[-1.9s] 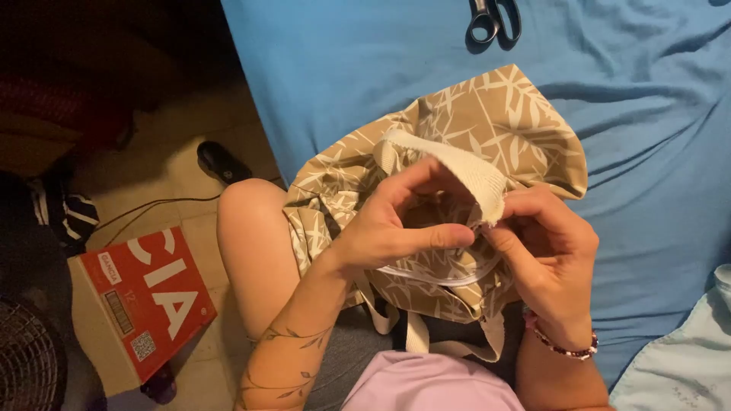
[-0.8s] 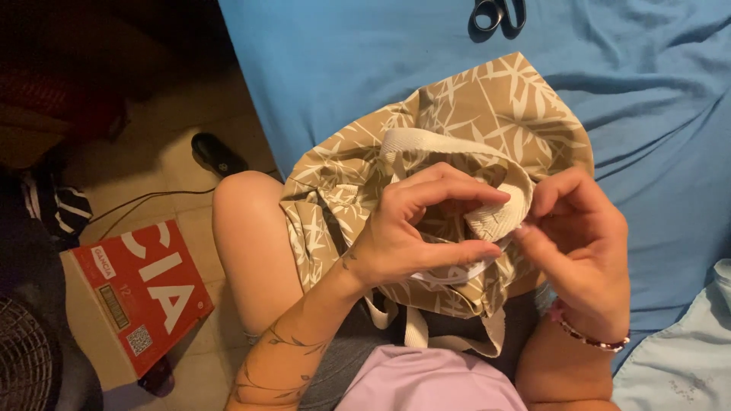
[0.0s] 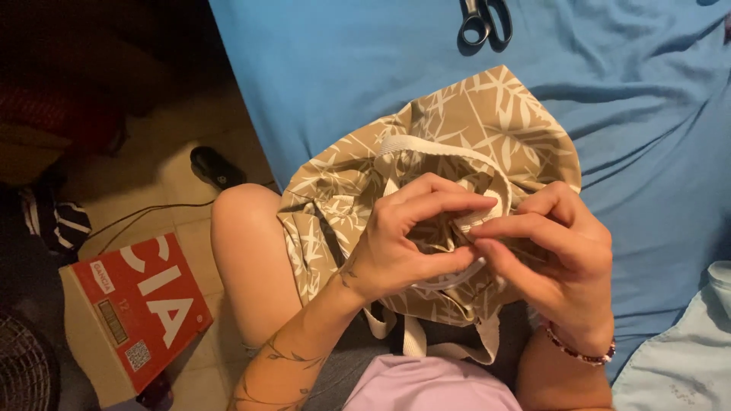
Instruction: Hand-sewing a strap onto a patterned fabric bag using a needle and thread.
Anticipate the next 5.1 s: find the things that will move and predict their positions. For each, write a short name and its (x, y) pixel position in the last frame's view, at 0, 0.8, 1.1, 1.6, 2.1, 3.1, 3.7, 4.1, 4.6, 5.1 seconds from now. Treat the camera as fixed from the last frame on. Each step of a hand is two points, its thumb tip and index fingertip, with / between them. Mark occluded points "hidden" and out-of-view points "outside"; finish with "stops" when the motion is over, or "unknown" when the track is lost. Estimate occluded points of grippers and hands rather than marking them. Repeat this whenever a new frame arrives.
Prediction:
sewing needle with white thread: (471, 237) (484, 222) (485, 223) (483, 222) (483, 224) (463, 220) (456, 200) (452, 196) stops
left hand: (478, 252)/(489, 200) (471, 256)/(484, 187) (471, 253)/(485, 184) (472, 253)/(484, 184) (472, 255)/(484, 184) (465, 250)/(464, 211) (442, 218)/(445, 197) (441, 206)/(444, 191) stops
right hand: (483, 239)/(484, 225) (520, 231)/(489, 227) (512, 233)/(494, 224) (504, 233)/(488, 225) (500, 233)/(493, 224) (491, 230)/(471, 221) (481, 205)/(435, 145) (452, 146)/(441, 152) (448, 173)/(453, 178) (453, 191)/(462, 184)

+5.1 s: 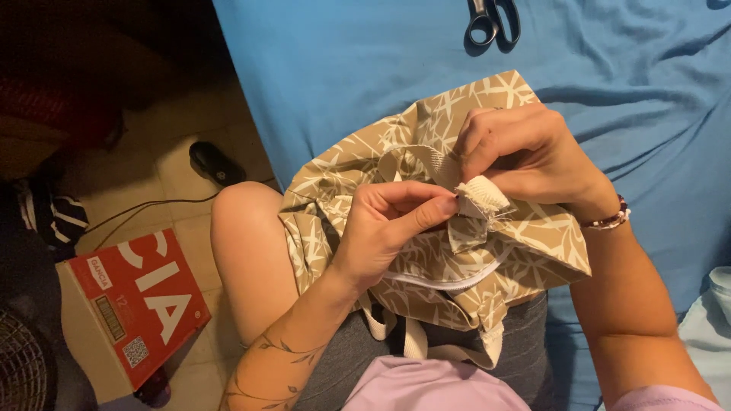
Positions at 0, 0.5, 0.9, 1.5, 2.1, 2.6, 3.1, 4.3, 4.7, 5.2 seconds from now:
tan leaf-patterned fabric bag with cream straps: (440, 200) (438, 202) (432, 210) (434, 217) (436, 219) (434, 215) (435, 214) (425, 218) stops
sewing needle with white thread: (459, 196) (451, 188) (448, 211) (456, 210) (463, 209) (476, 266) (466, 316) (530, 248) (509, 241) (527, 237)
left hand: (449, 210)/(452, 197) (442, 199)/(446, 187) (444, 207)/(447, 197) (428, 190)/(425, 183) (428, 202)/(424, 202) (425, 200)/(422, 198) (426, 203)/(425, 194) (414, 186)/(416, 206) (435, 225)/(425, 212) (456, 248)/(457, 240)
right hand: (461, 195)/(470, 187) (492, 171)/(476, 156) (469, 228)/(449, 211) (663, 281)/outside (471, 216)/(474, 199) (488, 268)/(483, 273) (481, 315)/(477, 320) (607, 249)/(600, 223) (541, 247)/(569, 256) (557, 248)/(542, 243)

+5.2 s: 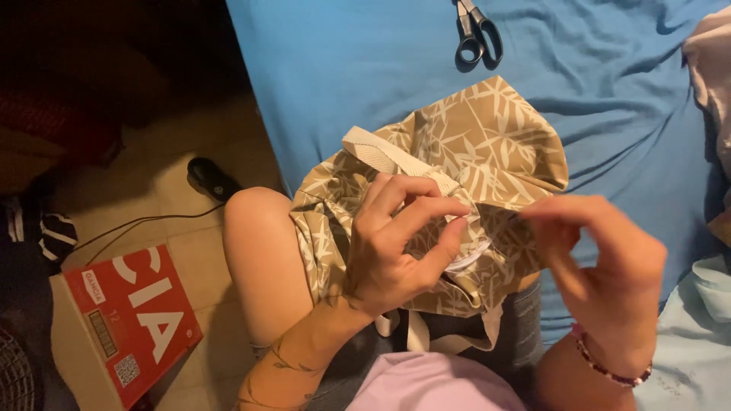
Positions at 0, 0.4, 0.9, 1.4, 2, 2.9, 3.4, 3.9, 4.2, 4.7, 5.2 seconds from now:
tan leaf-patterned fabric bag with cream straps: (434, 200) (436, 208) (442, 208) (443, 213) (443, 213) (432, 221) (436, 201) (432, 199) (428, 204) (434, 191) (412, 126)
sewing needle with white thread: (520, 215) (491, 233) (501, 224) (559, 254) (569, 268) (575, 179) (553, 139) (659, 99) (588, 65) outside (478, 53)
left hand: (462, 219)/(463, 210) (469, 234)/(470, 228) (481, 240)/(480, 236) (551, 336)/(542, 225) (293, 374)/(342, 385) (408, 212)/(416, 231) (435, 196)/(378, 234) (424, 230)/(404, 258) (449, 244)/(444, 222) (431, 99)/(416, 88) (422, 68)/(423, 55)
right hand: (546, 222)/(533, 217) (506, 244)/(501, 225) (515, 219)/(507, 230) (574, 246)/(571, 254) (603, 252)/(594, 255) (661, 177)/(634, 153) (638, 149)/(596, 129) outside/(713, 99) (632, 67)/(598, 59) outside (509, 33)/(530, 32)

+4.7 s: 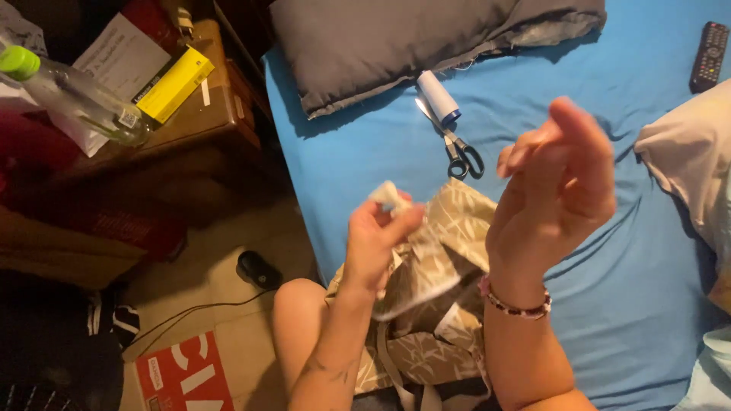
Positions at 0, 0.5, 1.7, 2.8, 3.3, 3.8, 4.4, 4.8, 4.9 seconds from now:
tan leaf-patterned fabric bag with cream straps: (428, 280) (408, 235) (406, 211) (395, 212) (397, 213) (395, 211) (398, 214) stops
sewing needle with white thread: (508, 166) (450, 183) (440, 204) (417, 210) (414, 208) (413, 209) (411, 206) stops
left hand: (424, 211)/(413, 203) (414, 193)/(416, 179) (403, 216)/(395, 194) (401, 198)/(399, 206) (401, 203)/(401, 201) (400, 201)/(395, 209) (398, 200)/(396, 208) (385, 205)/(394, 195) (387, 205)/(393, 192)
right hand: (550, 145)/(555, 115) (467, 172)/(482, 168) (459, 200)/(476, 204) (436, 206)/(443, 214) (433, 207)/(439, 215) (432, 207)/(434, 220) (433, 205)/(430, 217) (426, 205)/(420, 208) (421, 201)/(423, 206)

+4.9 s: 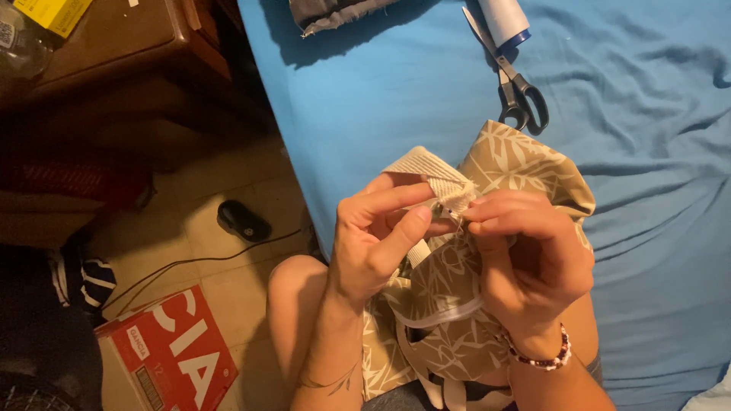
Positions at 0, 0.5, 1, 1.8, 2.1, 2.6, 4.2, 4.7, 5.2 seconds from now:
tan leaf-patterned fabric bag with cream straps: (463, 257) (461, 258) (468, 261) (462, 252) (460, 252) (461, 253) (451, 249) (444, 246) (444, 247)
sewing needle with white thread: (463, 220) (486, 226) (507, 232) (477, 248) (488, 247) (514, 223) (652, 234) (636, 231) (621, 229)
left hand: (427, 214)/(435, 193) (474, 219)/(496, 182) (474, 245)/(494, 216) (470, 240)/(456, 229) (468, 227)/(459, 223) (471, 223)/(462, 222) (436, 224)/(410, 246) (437, 231)/(407, 251) (425, 223)/(396, 244)
right hand: (486, 217)/(491, 228) (495, 221)/(509, 222) (519, 226)/(525, 230) (471, 262)/(494, 243) (480, 256)/(502, 239) (561, 250)/(564, 258) (680, 224)/(699, 246) unknown

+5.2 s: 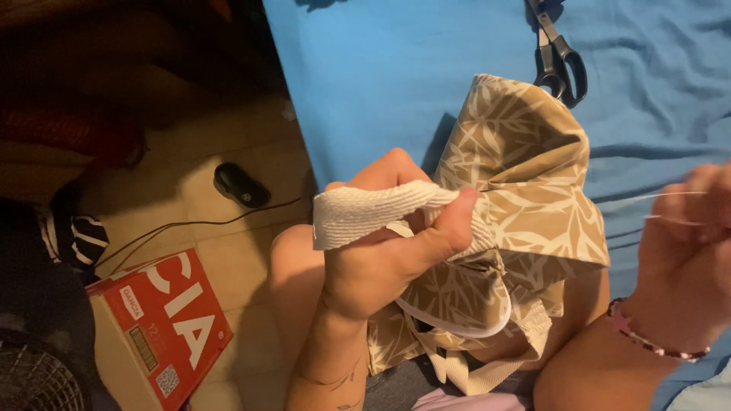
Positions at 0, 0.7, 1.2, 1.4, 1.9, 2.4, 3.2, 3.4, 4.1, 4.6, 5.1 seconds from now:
tan leaf-patterned fabric bag with cream straps: (497, 228) (504, 247) (490, 240) (496, 239) (500, 236) (491, 229) (493, 224) (496, 216) (489, 208) stops
sewing needle with white thread: (674, 219) (636, 224) (570, 234) (570, 232) (557, 201) (534, 229) (567, 219) (511, 229) (522, 265) (528, 262) (527, 256)
left hand: (475, 199)/(437, 221) (491, 232)/(491, 192) (557, 248)/(550, 232) (563, 238)/(555, 241) (538, 219)/(539, 196) (465, 195)/(472, 168) (480, 198)/(482, 174) (483, 204)/(481, 186) (508, 238)/(489, 241) (515, 243)/(501, 228) (516, 241)/(503, 224)
right hand: outside/(730, 197) outside (718, 248)/(692, 204) (651, 175)/(647, 123) (582, 196)/(579, 198) (565, 221)/(598, 226) (607, 234)/(645, 238) (563, 259)/(603, 279) (543, 293)/(596, 326) (554, 283)/(607, 312) (543, 271)/(599, 301)

